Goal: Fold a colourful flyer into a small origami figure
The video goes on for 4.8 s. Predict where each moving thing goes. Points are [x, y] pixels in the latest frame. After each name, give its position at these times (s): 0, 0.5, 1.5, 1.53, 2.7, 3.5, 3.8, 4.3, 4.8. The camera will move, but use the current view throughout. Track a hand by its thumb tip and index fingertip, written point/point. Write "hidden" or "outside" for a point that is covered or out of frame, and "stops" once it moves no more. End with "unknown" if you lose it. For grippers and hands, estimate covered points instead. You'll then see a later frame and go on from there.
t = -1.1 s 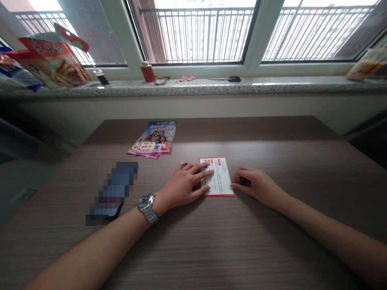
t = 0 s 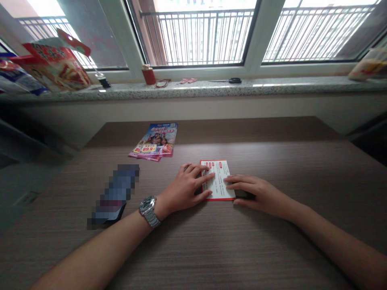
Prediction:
left hand: [211, 193]/[217, 176] [213, 194]/[220, 184] [215, 203]/[219, 189] [215, 202]/[219, 189] [211, 191]/[218, 188] [210, 181]/[216, 169] [210, 180]/[216, 171] [210, 181]/[217, 176] [211, 182]/[217, 175]
right hand: [236, 202]/[227, 191] [237, 201]/[227, 191] [235, 196]/[228, 192] [235, 196]/[228, 191] [236, 190]/[228, 184] [231, 182]/[234, 186] [231, 182]/[226, 171] [231, 181]/[222, 175] [227, 174]/[223, 174]

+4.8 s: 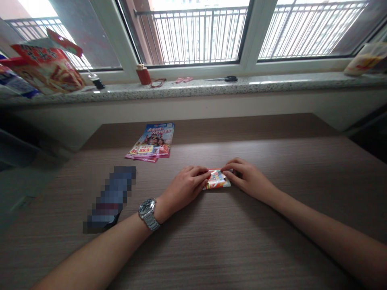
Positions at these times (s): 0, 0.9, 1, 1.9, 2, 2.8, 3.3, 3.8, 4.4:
left hand: [208, 182]/[215, 175] [213, 189]/[221, 179] [216, 194]/[225, 183] [218, 200]/[226, 184] stops

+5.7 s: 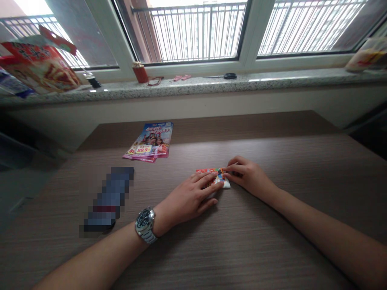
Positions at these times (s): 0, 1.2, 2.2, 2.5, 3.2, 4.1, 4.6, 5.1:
left hand: [217, 202]/[225, 184] [216, 206]/[224, 185] [213, 208]/[225, 184] [204, 208]/[216, 186] [191, 210]/[202, 188] [210, 212]/[217, 189] [210, 212]/[217, 189] [214, 218]/[220, 193]
right hand: [225, 175]/[223, 173] [234, 205]/[223, 189] [233, 207]/[222, 189] [233, 207]/[223, 189] [233, 207]/[223, 188] [234, 206]/[223, 189] [230, 200]/[220, 184] [224, 184]/[221, 181]

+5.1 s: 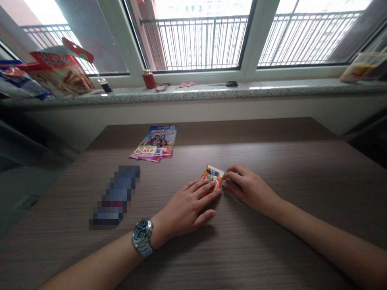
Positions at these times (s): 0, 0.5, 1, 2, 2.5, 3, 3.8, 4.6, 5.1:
left hand: [216, 215]/[223, 192] [217, 218]/[223, 193] [217, 217]/[223, 193] [213, 205]/[219, 185] stops
right hand: [226, 184]/[223, 181] [221, 180]/[223, 183] [226, 171]/[226, 175] [220, 182]/[222, 183] [220, 192]/[221, 188] [222, 185]/[221, 185] [220, 175]/[219, 176] stops

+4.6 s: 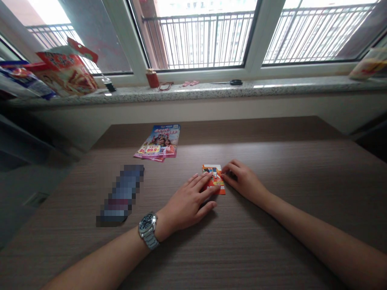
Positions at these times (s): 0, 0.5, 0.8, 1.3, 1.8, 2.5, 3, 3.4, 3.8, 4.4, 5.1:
right hand: [223, 175]/[223, 176] [223, 175]/[223, 176] [223, 175]/[223, 175] [223, 175]/[222, 175] [223, 175]/[221, 175] [222, 175]/[220, 174] [222, 178]/[217, 177] [216, 187]/[207, 169] [214, 189]/[206, 170] [214, 186]/[207, 169] [220, 181]/[210, 169]

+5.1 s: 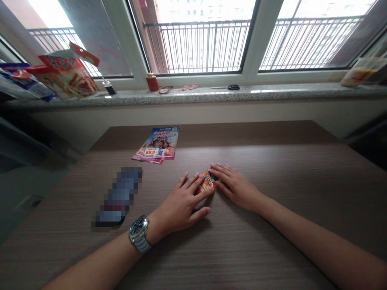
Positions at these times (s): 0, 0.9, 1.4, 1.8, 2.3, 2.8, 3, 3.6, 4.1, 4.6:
red and white colourful flyer: [207, 182] [203, 174] [207, 173] [211, 174] [215, 174] [214, 174] [215, 174] [218, 174] [214, 177] [213, 177]
left hand: [210, 211]/[215, 191] [209, 202]/[213, 182] [213, 206]/[215, 184] [216, 207]/[221, 188] [214, 204]/[221, 189] [214, 211]/[221, 189] [214, 210]/[220, 188] [214, 200]/[217, 184] [212, 194]/[217, 187] [212, 191]/[214, 188]
right hand: [217, 184]/[207, 172] [217, 184]/[210, 172] [222, 195]/[215, 179] [224, 193]/[214, 176] [221, 198]/[214, 176] [232, 200]/[224, 178] [233, 200]/[225, 177] [230, 205]/[219, 183] [228, 208]/[215, 188] [229, 200]/[217, 185]

